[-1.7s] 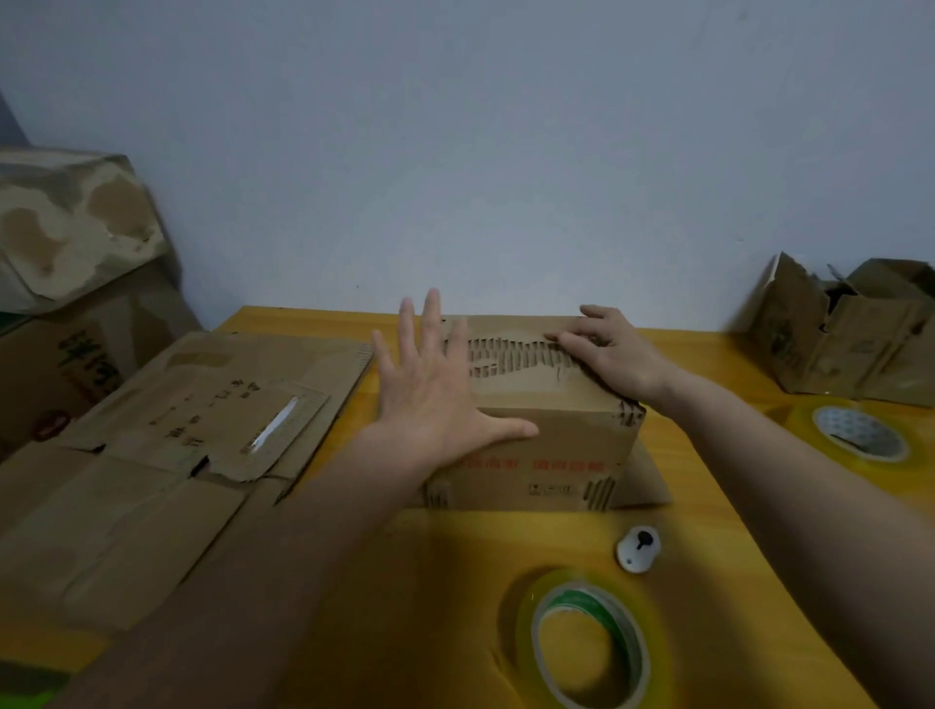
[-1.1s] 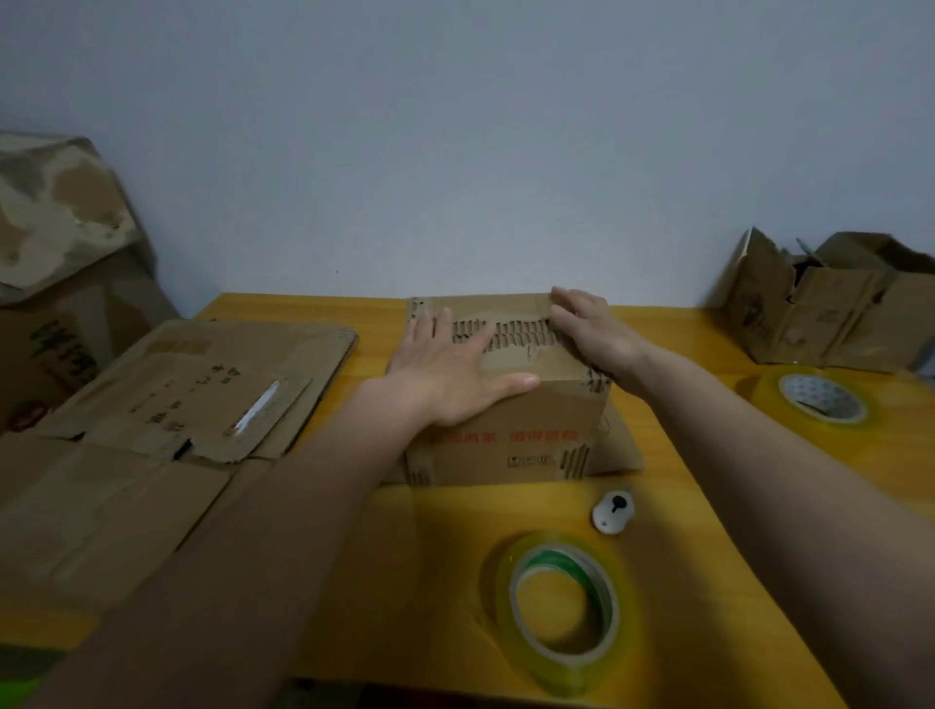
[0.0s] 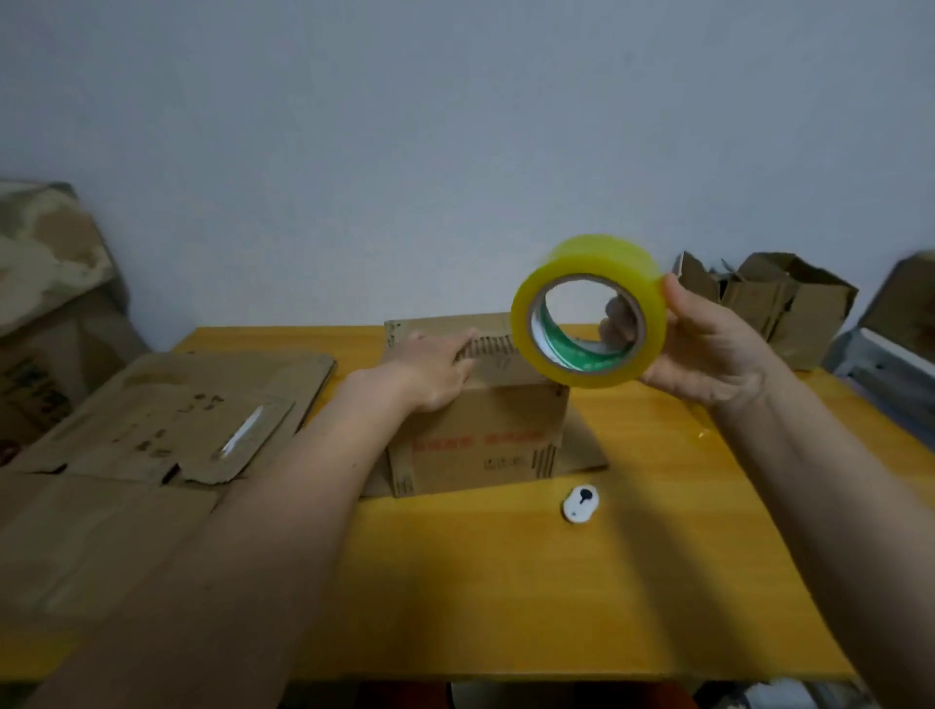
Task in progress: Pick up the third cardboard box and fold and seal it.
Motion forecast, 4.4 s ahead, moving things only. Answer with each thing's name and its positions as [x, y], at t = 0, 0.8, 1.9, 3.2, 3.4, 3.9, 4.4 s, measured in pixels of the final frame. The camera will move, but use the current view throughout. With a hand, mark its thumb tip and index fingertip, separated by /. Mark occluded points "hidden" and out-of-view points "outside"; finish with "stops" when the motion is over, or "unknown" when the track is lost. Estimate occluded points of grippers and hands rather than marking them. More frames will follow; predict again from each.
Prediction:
small cardboard box with red print: [476, 408] [479, 398] [493, 385] [477, 401] stops
yellowish tape roll with green core: [589, 311] [499, 303] [539, 282] [485, 299] [487, 299] [483, 294] [468, 302]
left hand: [473, 356]/[472, 325] [430, 288]/[448, 311] [329, 333]/[339, 338] [400, 330]/[408, 322] [391, 324]/[394, 319] [362, 330]/[372, 328] [361, 368]/[371, 370]
right hand: [664, 281]/[624, 299] [512, 253]/[481, 275] [556, 264]/[560, 267] [491, 301]/[498, 278] [497, 296]/[499, 278] [502, 290]/[499, 276] [466, 297]/[476, 287]

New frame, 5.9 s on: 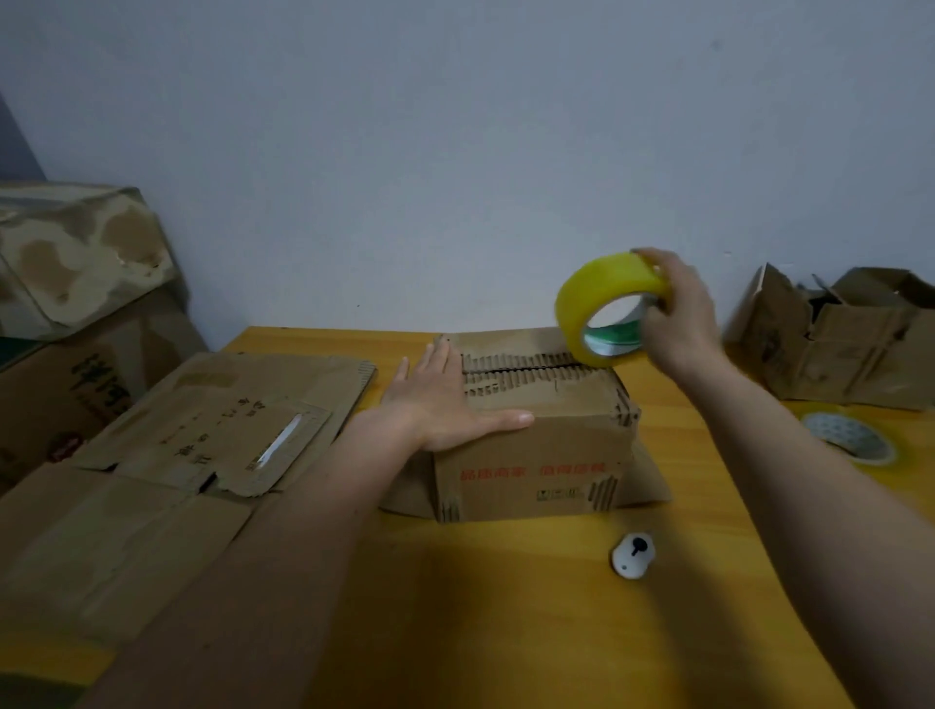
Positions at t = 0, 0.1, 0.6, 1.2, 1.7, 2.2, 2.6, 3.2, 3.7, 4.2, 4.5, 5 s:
small cardboard box with red print: [532, 428] [534, 427] [534, 424] [495, 403] [509, 404] [507, 410] [511, 409] [509, 406] [511, 401] stops
yellowish tape roll with green core: [614, 308] [659, 329] [647, 370] [558, 437] [525, 532] [536, 526] [533, 532] [531, 528] [532, 523] [530, 525] [529, 529] [444, 491]
small white box cutter: [633, 556] [633, 556] [633, 556] [633, 556] [632, 556] [631, 557] [608, 505] [534, 416] [524, 422] [613, 511] [621, 502] [621, 502]
left hand: [531, 418]/[456, 341] [532, 419]/[459, 341] [535, 420]/[461, 343] [470, 414]/[533, 354] [476, 403]/[525, 367] [535, 465]/[522, 361] [531, 470]/[525, 365] [526, 456]/[511, 370] [514, 444]/[475, 362] [522, 442]/[450, 360] [521, 440]/[447, 358] [425, 411]/[401, 365]
right hand: [659, 304]/[640, 252] [702, 316]/[672, 264] [680, 374]/[669, 326] [559, 421]/[542, 411] [524, 486]/[517, 513] [628, 521]/[670, 545] [596, 507]/[615, 510] [539, 424]/[526, 404] [531, 433]/[524, 411] [614, 498]/[623, 490] [506, 384]/[502, 351] [499, 406]/[511, 344]

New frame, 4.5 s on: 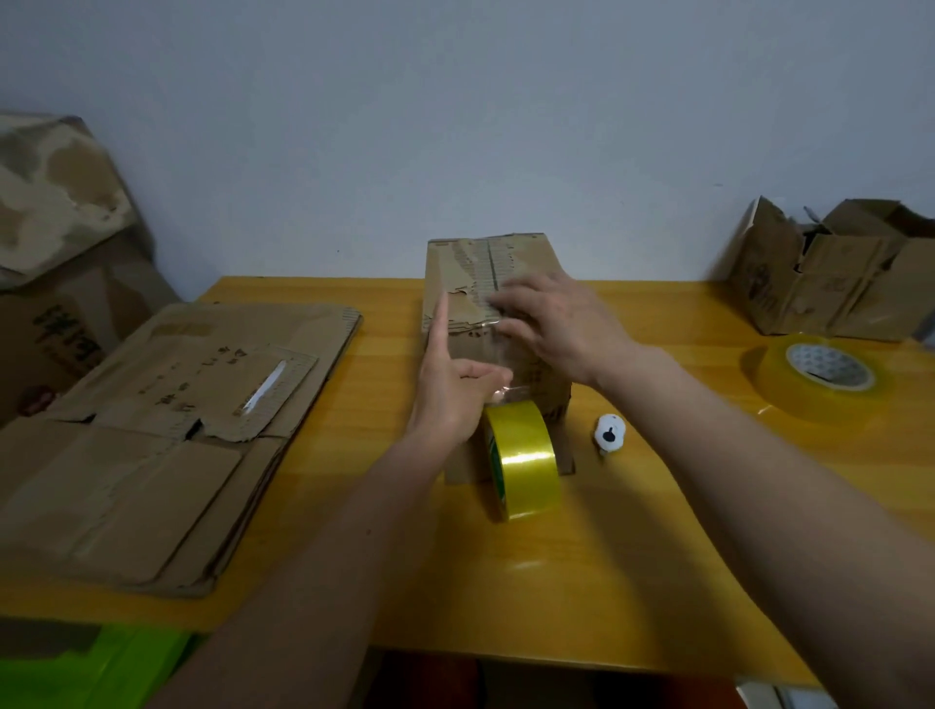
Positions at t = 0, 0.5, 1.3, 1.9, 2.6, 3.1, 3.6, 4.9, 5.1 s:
small cardboard box with red print: [498, 333] [503, 336] [502, 346] [502, 346] [506, 348] [512, 354] [494, 362] stops
yellowish tape roll with green core: [522, 459] [436, 424] [365, 367] [370, 353] [365, 355] [362, 353] [345, 361] [505, 433] [506, 436]
left hand: [513, 373]/[435, 293] [414, 345]/[386, 297] [480, 343]/[452, 297] [471, 297]/[427, 250] [465, 299]/[399, 249] [471, 306]/[383, 251] [351, 328]/[252, 246] [420, 392]/[437, 381] [399, 423]/[437, 389]
right hand: [496, 317]/[491, 284] [489, 342]/[500, 279] [495, 338]/[497, 287] [482, 303]/[482, 276] [469, 268]/[477, 245] [454, 253]/[469, 246] [473, 347]/[479, 285] [526, 453]/[521, 380] [529, 453]/[522, 382]

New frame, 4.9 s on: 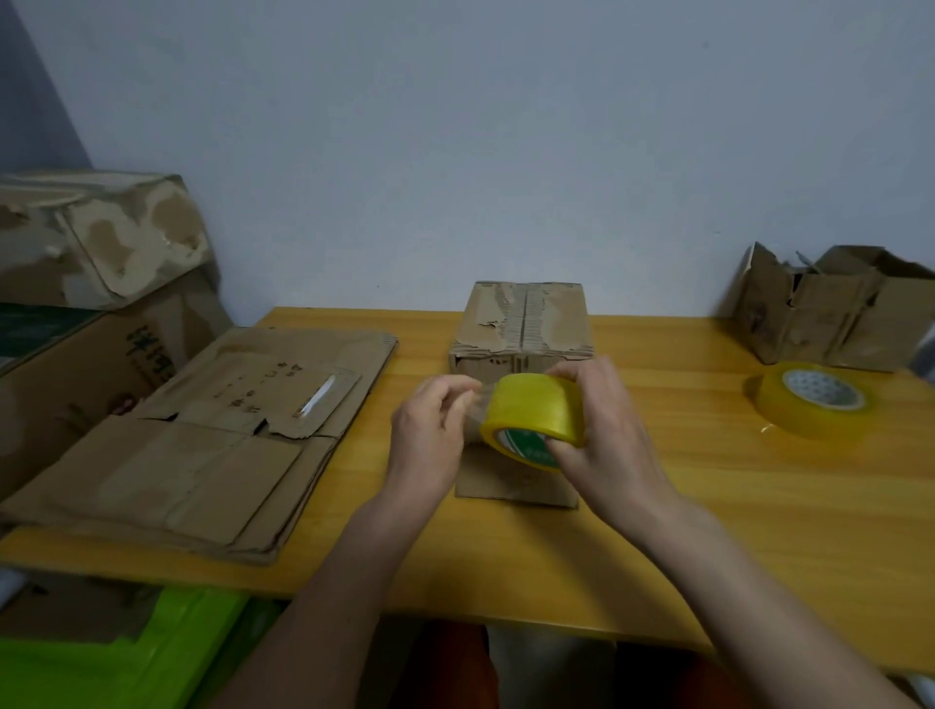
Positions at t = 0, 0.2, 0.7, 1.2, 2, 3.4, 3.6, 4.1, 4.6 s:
small cardboard box with red print: [522, 374] [522, 374] [522, 374] [522, 374] [522, 374] [522, 374] [522, 374] [522, 374] [504, 368]
yellowish tape roll with green core: [533, 421] [534, 424] [531, 427] [582, 414] [618, 414] [654, 382] [639, 410] [627, 420] [579, 439]
left hand: [463, 389]/[477, 380] [444, 415]/[477, 388] [481, 381]/[483, 380] [496, 363]/[502, 363] [475, 381]/[472, 374] [439, 332]/[434, 332] [446, 347]/[440, 347] [455, 385]/[423, 401] [540, 351]/[514, 331]
right hand: [550, 439]/[546, 377] [552, 439]/[547, 379] [555, 458]/[539, 384] [576, 431]/[592, 409] [651, 429]/[654, 388] [676, 368]/[636, 314] [650, 392]/[617, 338] [631, 403]/[601, 350] [558, 423]/[557, 372]

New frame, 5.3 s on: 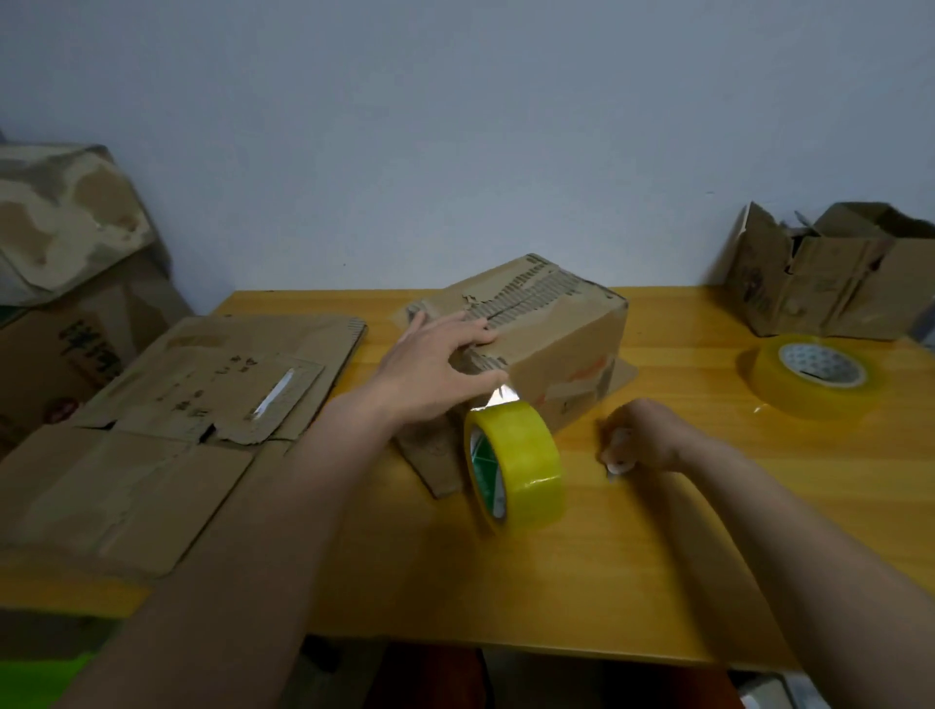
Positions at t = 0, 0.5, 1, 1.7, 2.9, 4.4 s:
small cardboard box with red print: [519, 358] [551, 361] [545, 366] [552, 364] [514, 373] [514, 373]
yellowish tape roll with green core: [513, 463] [503, 466] [496, 468] [498, 472] [475, 504] [502, 531]
small white box cutter: [619, 456] [544, 351] [526, 367] [517, 381] hidden hidden
left hand: [507, 372]/[498, 325] [515, 386]/[519, 330] [482, 390]/[467, 371] [471, 378]/[476, 383] [475, 424]/[399, 374] [508, 461]/[497, 441]
right hand: [613, 461]/[611, 444] [527, 368]/[517, 347] [513, 376]/[498, 350] [530, 395]/[507, 371] [485, 433]/[498, 443] [504, 435]/[505, 454]

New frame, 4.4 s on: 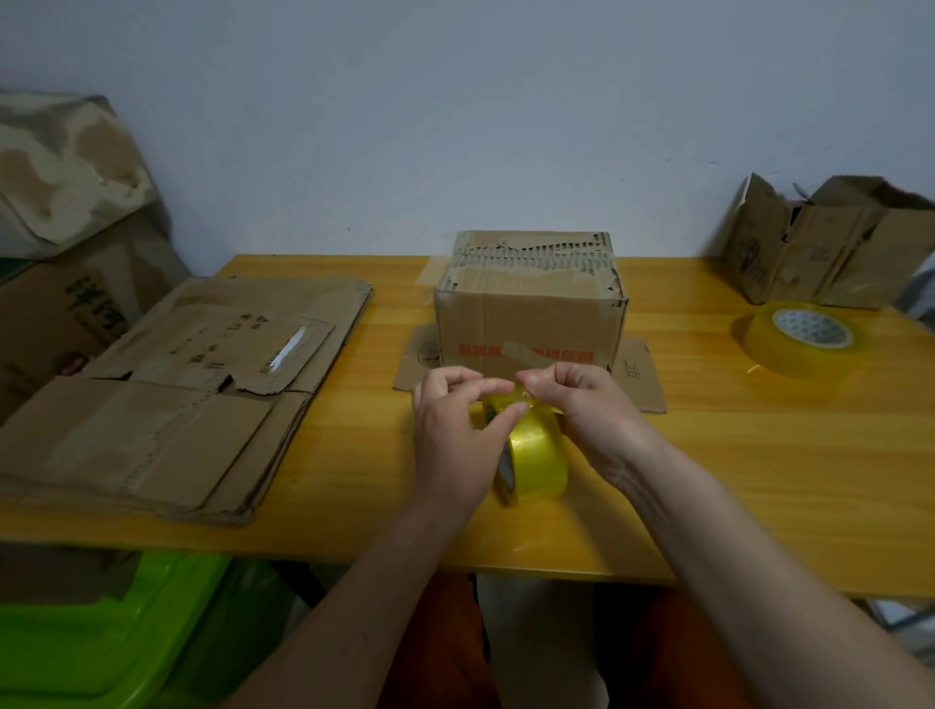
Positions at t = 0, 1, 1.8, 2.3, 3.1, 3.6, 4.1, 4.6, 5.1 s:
small cardboard box with red print: [530, 311] [530, 311] [530, 311] [533, 318] [509, 320] [513, 348] [501, 343] [498, 342] [481, 345]
yellowish tape roll with green core: [529, 449] [535, 454] [597, 439] [698, 476] [683, 450] stops
left hand: [523, 402]/[513, 385] [524, 406]/[513, 384] [485, 377]/[476, 339] [521, 319]/[502, 276] [469, 268]/[449, 278] [486, 314]/[467, 312] [460, 308]/[493, 308] [487, 390]/[467, 316] [427, 393]/[447, 312]
right hand: [520, 379]/[521, 397] [521, 379]/[530, 397] [576, 454]/[595, 432] [647, 417]/[641, 399] [575, 319]/[584, 335] [566, 250]/[564, 271] [536, 279]/[530, 266] [486, 362]/[528, 229] [424, 353]/[476, 224]

